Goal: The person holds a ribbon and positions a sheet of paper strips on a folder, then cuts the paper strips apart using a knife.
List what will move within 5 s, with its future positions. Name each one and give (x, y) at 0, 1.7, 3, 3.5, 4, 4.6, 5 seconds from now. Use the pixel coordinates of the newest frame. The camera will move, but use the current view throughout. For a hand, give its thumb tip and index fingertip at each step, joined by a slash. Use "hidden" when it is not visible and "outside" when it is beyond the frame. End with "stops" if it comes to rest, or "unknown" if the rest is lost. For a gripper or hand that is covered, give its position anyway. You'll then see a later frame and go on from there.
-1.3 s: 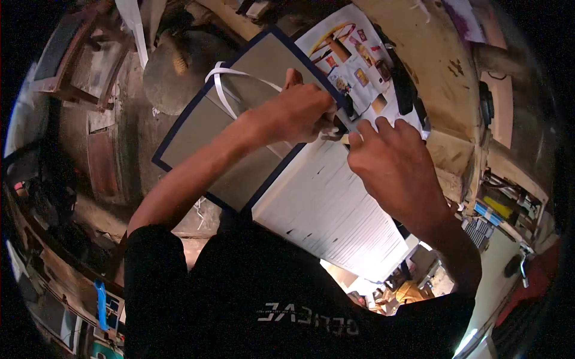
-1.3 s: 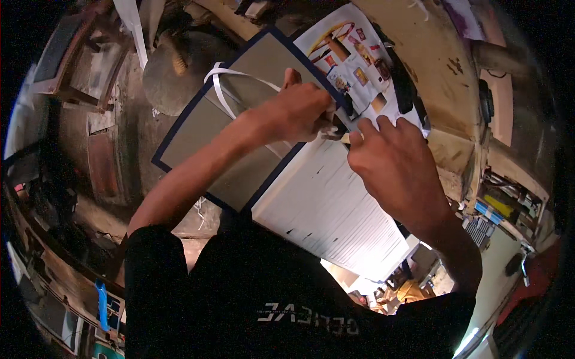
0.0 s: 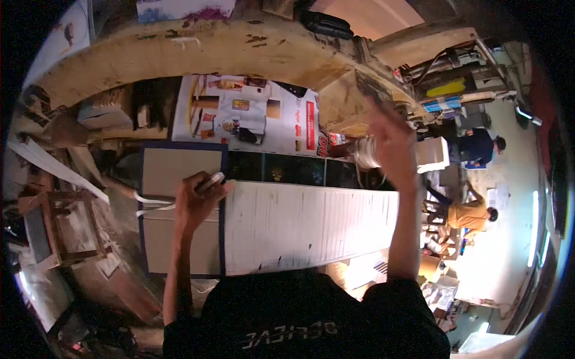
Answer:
long white ribbon: (153, 205) (272, 225) (212, 128) (242, 152) stops
long white ribbon strip: (153, 209) (268, 221) hidden hidden hidden (316, 178) (304, 179)
right hand: (368, 120)/(363, 108) (369, 291)/(368, 281) (331, 191)/(342, 156) (483, 64)/(490, 69) unknown

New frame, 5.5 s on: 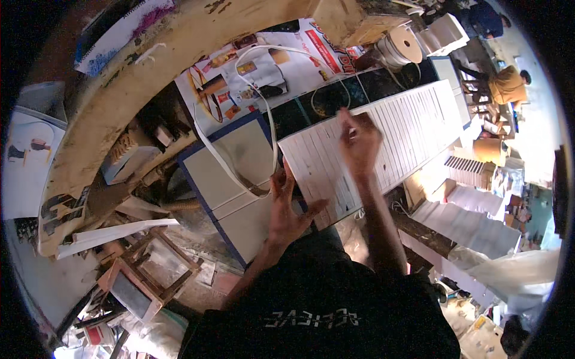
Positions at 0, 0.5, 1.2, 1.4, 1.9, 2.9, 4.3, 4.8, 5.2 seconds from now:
long white ribbon strip: (364, 107) (366, 106) (369, 108) (376, 102) (358, 107) (369, 91) stops
left hand: (321, 199)/(290, 158) (316, 200)/(296, 166) (301, 167)/(261, 140) (307, 158)/(291, 129) (281, 164)/(266, 143) (283, 161)/(275, 136) (322, 138)/(326, 110) (294, 153)/(287, 122) (275, 157)/(260, 126)
right hand: (347, 121)/(341, 111) (281, 165)/(271, 154) (325, 129)/(323, 113) (323, 135)/(317, 111) (409, 93)/(406, 84) (456, 124)/(457, 118) (330, 217)/(333, 200) (432, 147)/(436, 136) (453, 136)/(455, 128)

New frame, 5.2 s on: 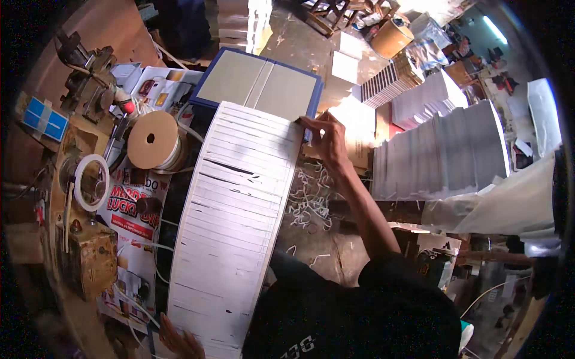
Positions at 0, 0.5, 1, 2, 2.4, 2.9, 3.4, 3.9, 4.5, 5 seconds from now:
thin-bladed knife: hidden hidden hidden (65, 228) (68, 192) (276, 172) (294, 188) (314, 138) (308, 140) (318, 142)
left hand: (185, 328)/(162, 316) (186, 330)/(165, 317) outside/(215, 301) outside/(434, 293) (285, 312)/(268, 296) (186, 347)/(180, 345) (152, 260)/(138, 253) (260, 123)/(241, 102) (264, 128)/(238, 106) (266, 129)/(239, 105)
right hand: (312, 126)/(305, 117) (308, 122)/(304, 111) (122, 40)/(112, 33) (42, 213)/(33, 215) (78, 187)/(62, 188) (284, 187)/(269, 173) (308, 196)/(304, 194) (339, 150)/(323, 135) (327, 148)/(309, 127) (337, 150)/(318, 131)

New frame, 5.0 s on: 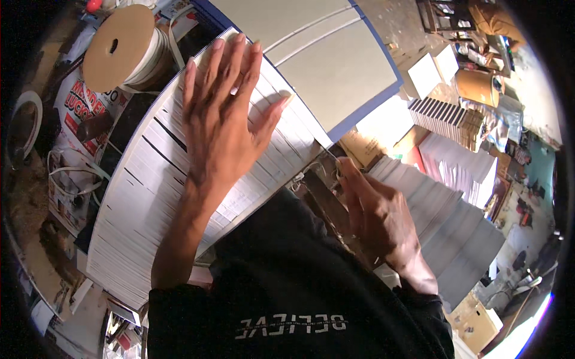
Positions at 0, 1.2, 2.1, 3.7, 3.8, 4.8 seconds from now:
thin-bladed knife: (335, 160) (318, 155) (334, 169) (315, 161) (317, 163) (310, 173)
left hand: (279, 101)/(260, 45) (278, 130)/(262, 57) (281, 126)/(266, 57) (282, 139)/(260, 65) (282, 139)/(260, 65) (273, 147)/(276, 72)
right hand: (347, 195)/(346, 157) (328, 189)/(326, 146) (347, 199)/(337, 171) (332, 204)/(326, 164) (333, 206)/(327, 166) (323, 206)/(319, 169)

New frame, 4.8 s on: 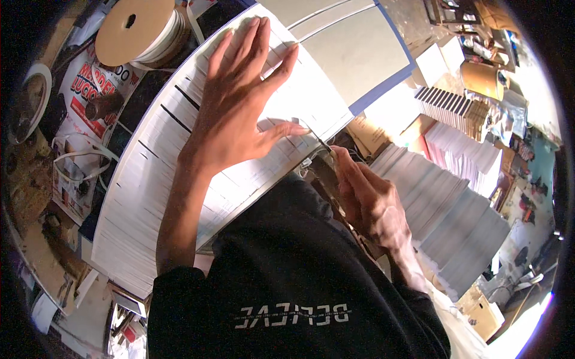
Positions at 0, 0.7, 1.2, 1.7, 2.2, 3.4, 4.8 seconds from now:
thin-bladed knife: (328, 149) (329, 150) (325, 146) (345, 189) (319, 158) (319, 157) (313, 165)
right hand: (341, 181)/(340, 142) (343, 180)/(337, 150) (343, 186)/(338, 146) (359, 213)/(352, 180) (331, 194)/(329, 151) (332, 197)/(331, 153) (324, 193)/(317, 163)

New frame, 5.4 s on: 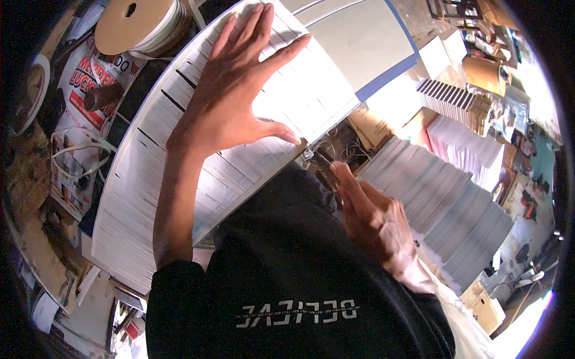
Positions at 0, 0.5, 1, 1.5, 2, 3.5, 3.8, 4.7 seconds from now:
thin-bladed knife: (330, 163) (343, 163) (305, 149) (303, 150) (337, 192) (294, 148) (308, 162) (289, 156)
right hand: (350, 200)/(339, 157) (352, 202)/(348, 161) (321, 184)/(315, 141) (328, 192)/(315, 143) (352, 216)/(344, 187) (320, 191)/(306, 145) (329, 198)/(318, 159) (302, 185)/(297, 156)

